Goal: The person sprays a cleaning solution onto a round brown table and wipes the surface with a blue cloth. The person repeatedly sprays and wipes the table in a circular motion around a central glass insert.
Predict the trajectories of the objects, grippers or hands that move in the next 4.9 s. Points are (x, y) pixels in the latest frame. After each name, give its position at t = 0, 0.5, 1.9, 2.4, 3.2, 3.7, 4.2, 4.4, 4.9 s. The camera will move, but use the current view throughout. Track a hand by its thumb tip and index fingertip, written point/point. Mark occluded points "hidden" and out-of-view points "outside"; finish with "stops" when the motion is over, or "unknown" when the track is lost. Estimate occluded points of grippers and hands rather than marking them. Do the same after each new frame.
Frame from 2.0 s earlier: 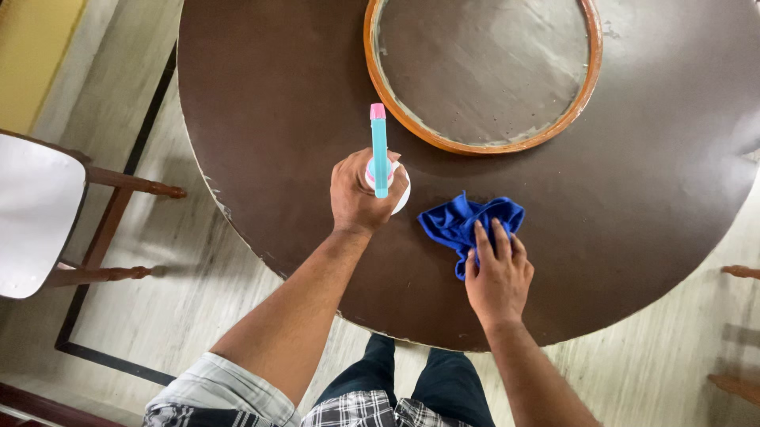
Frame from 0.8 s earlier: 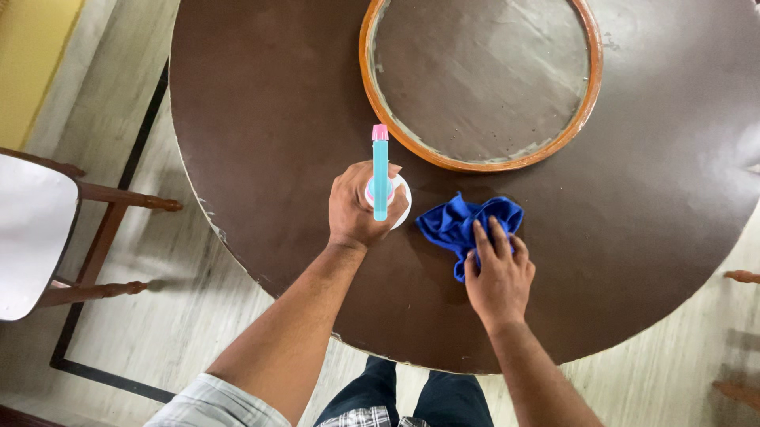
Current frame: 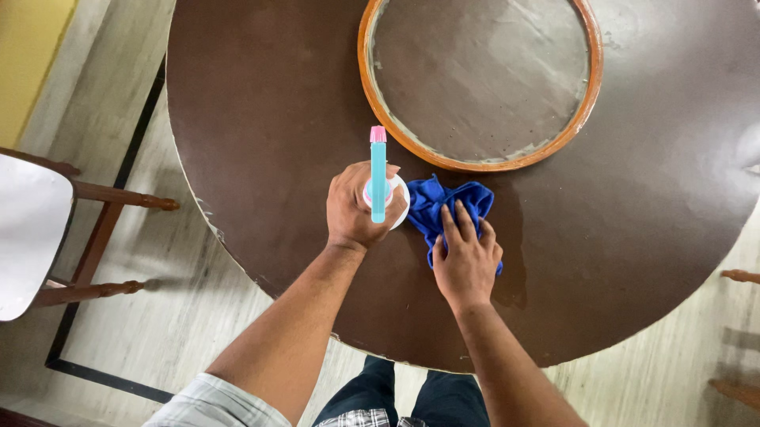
blue cloth: (451, 213) (464, 239) (485, 257) (433, 272) (443, 260) (437, 296) (473, 269) (449, 274) (452, 301)
right hand: (440, 238)/(447, 208) (466, 264)/(473, 235) (474, 279)/(493, 254) (429, 304)/(436, 274) (438, 291)/(448, 259) (444, 327)/(443, 299) (472, 296)/(481, 266) (443, 307)/(452, 274) (461, 331)/(460, 305)

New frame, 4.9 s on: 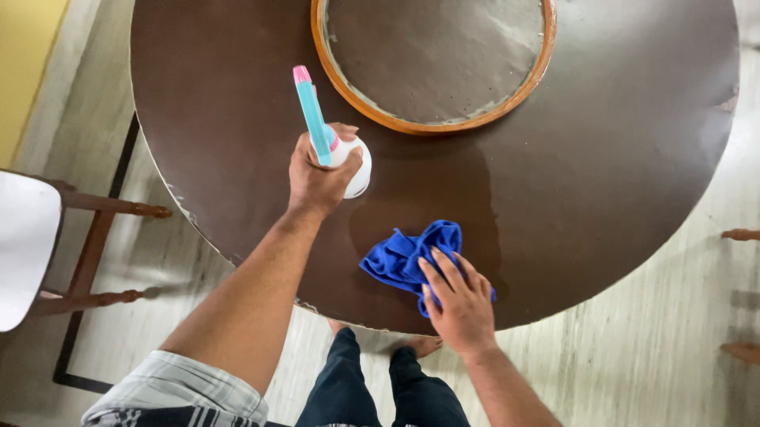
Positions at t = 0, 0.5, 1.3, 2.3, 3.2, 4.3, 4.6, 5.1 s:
white spray bottle with teal and pink nozzle: (335, 149) (330, 153) (344, 159) (352, 182) (402, 220) (414, 133) (416, 138) (411, 142)
blue cloth: (416, 257) (412, 234) (401, 269) (439, 263) (448, 270) (454, 237) (474, 254) (478, 213)
left hand: (360, 152)/(344, 137) (352, 154)/(341, 137) (362, 180)/(358, 141) (398, 167)/(409, 156) (483, 245)/(476, 232) (433, 120)/(458, 84) (432, 120)/(459, 85) (429, 130)/(454, 88)
right hand: (426, 286)/(422, 259) (408, 261)/(418, 232) (405, 301)/(406, 271) (441, 290)/(447, 263) (438, 291)/(450, 265) (446, 267)/(458, 241) (470, 284)/(483, 256) (468, 239)/(485, 211)

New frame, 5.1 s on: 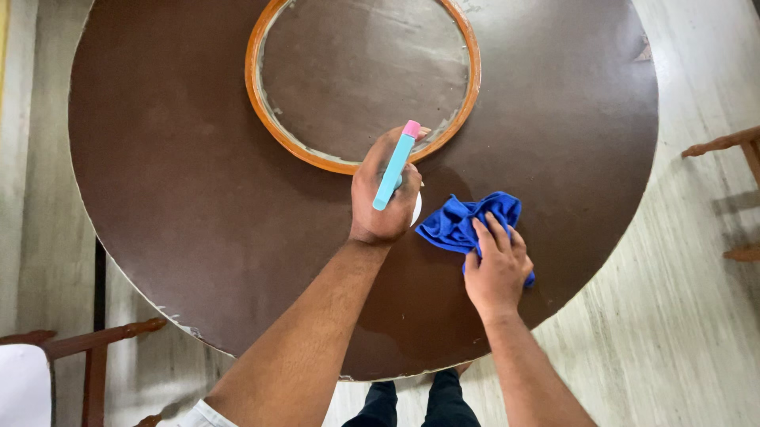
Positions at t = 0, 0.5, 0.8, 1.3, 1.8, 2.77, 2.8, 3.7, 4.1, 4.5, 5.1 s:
white spray bottle with teal and pink nozzle: (395, 190) (396, 189) (399, 190) (400, 192) (401, 187) (405, 181) (406, 182) (411, 172) (411, 172) (410, 177) (385, 181)
blue cloth: (471, 225) (461, 252) (478, 242) (467, 219) (461, 246) (473, 195) (473, 192) (466, 155) (467, 174) (466, 201) (462, 244)
left hand: (407, 174)/(418, 131) (410, 169)/(422, 132) (414, 172)/(427, 133) (417, 169)/(426, 130) (418, 171)/(429, 130) (426, 159)/(436, 127) (426, 159)/(437, 127) (427, 151)/(438, 114) (424, 156)/(433, 115) (421, 160)/(432, 118) (399, 163)/(414, 124)
right hand: (472, 253)/(477, 221) (468, 282)/(468, 252) (482, 272)/(483, 239) (462, 245)/(464, 212) (466, 275)/(469, 242) (469, 215)/(474, 187) (468, 213)/(473, 184) (448, 183)/(448, 148) (455, 206)/(456, 171) (457, 232)/(459, 198) (462, 275)/(466, 241)

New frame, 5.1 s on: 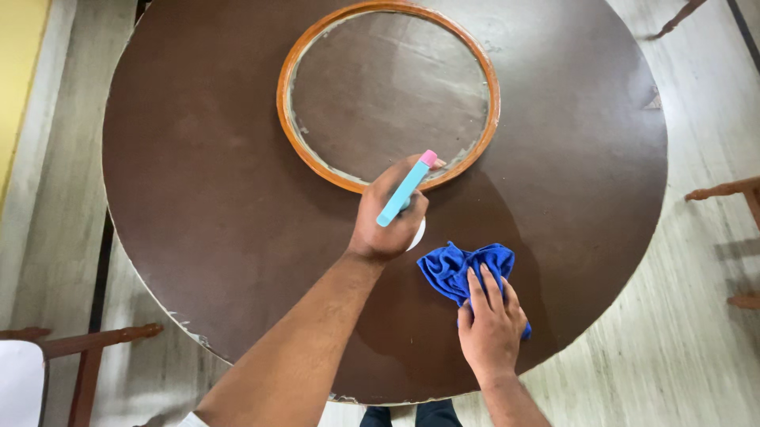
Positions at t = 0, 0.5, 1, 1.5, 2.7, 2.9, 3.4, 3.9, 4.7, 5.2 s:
white spray bottle with teal and pink nozzle: (400, 209) (330, 270) (289, 300) (284, 279) (243, 218) (244, 218) (241, 219) (238, 220) stops
blue cloth: (468, 274) (464, 267) (449, 238) (407, 222) (384, 232) (371, 241) (385, 264) (365, 229) (360, 269) (360, 232)
left hand: (415, 193)/(433, 158) (400, 236)/(386, 236) (368, 267)/(354, 276) (332, 226)/(330, 220) (251, 183)/(262, 163) (251, 186)/(262, 164) (248, 194)/(259, 165) (248, 199)/(256, 167) (244, 201)/(254, 168) (240, 204)/(251, 167)
right hand: (466, 304)/(472, 271) (465, 293)/(469, 263) (449, 264)/(453, 232) (407, 249)/(408, 216) (389, 250)/(386, 220) (377, 268)/(371, 234) (398, 288)/(390, 258) (370, 244)/(368, 218) (372, 296)/(362, 264) (365, 251)/(363, 221)

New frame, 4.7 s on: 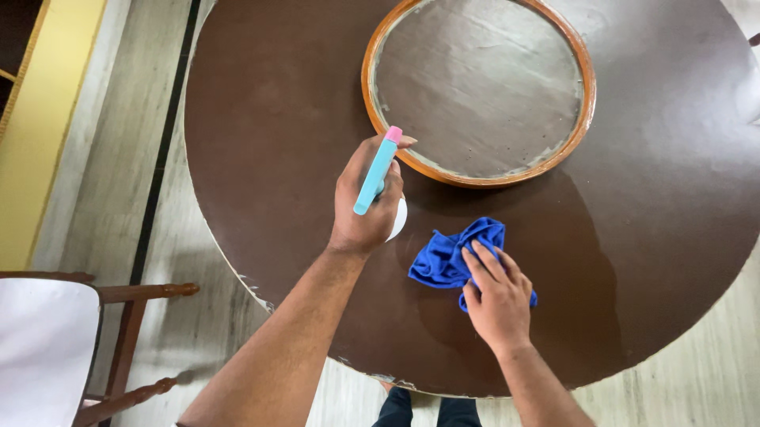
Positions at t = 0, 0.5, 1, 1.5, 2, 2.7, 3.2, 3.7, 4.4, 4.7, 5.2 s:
blue cloth: (461, 255) (460, 217) (449, 246) (479, 252) (453, 218) (441, 217) (447, 263) (478, 252) (457, 206) (446, 225) (470, 261)
left hand: (390, 173)/(409, 141) (387, 176)/(407, 139) (389, 173)/(406, 141) (394, 172)/(401, 143) (396, 174)/(404, 139) (392, 171)/(396, 130) (393, 172)/(399, 132) (396, 175)/(402, 137) (403, 172)/(401, 134) (400, 175)/(402, 134) (400, 182)/(408, 137)
right hand: (470, 283)/(465, 251) (464, 237)/(464, 207) (456, 277)/(450, 244) (491, 275)/(484, 244) (457, 240)/(455, 205) (432, 244)/(440, 206) (446, 293)/(458, 259) (476, 274)/(489, 242) (443, 228)/(456, 196) (431, 252)/(439, 218) (469, 291)/(480, 260)

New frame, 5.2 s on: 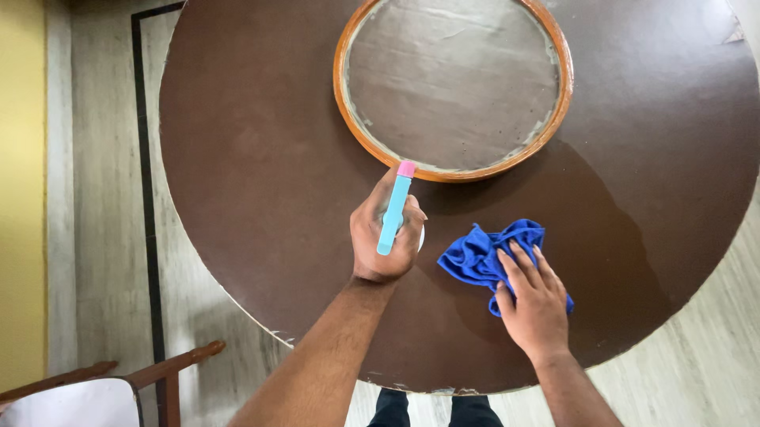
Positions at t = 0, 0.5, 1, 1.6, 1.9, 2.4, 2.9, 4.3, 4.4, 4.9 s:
white spray bottle with teal and pink nozzle: (397, 222) (397, 222) (396, 224) (394, 223) (395, 224) (394, 223) (393, 223) (357, 260) (345, 267) (308, 280)
blue cloth: (493, 255) (503, 267) (451, 276) (492, 307) (534, 306) (526, 317) (460, 321) (467, 222) (468, 221) (458, 211)
left hand: (413, 210)/(406, 164) (417, 208)/(404, 164) (409, 207)/(402, 162) (414, 209)/(404, 167) (417, 209)/(406, 166) (412, 206)/(403, 165) (411, 206)/(401, 165) (409, 219)/(407, 219) (411, 228)/(405, 224) (390, 243)/(378, 248)
right hand: (501, 284)/(502, 252) (498, 294)/(511, 264) (441, 310)/(448, 275) (501, 338)/(503, 306) (536, 336)/(546, 304) (516, 348)/(526, 316) (462, 353)/(459, 321) (467, 246)/(471, 216) (467, 248)/(471, 216) (445, 233)/(459, 203)

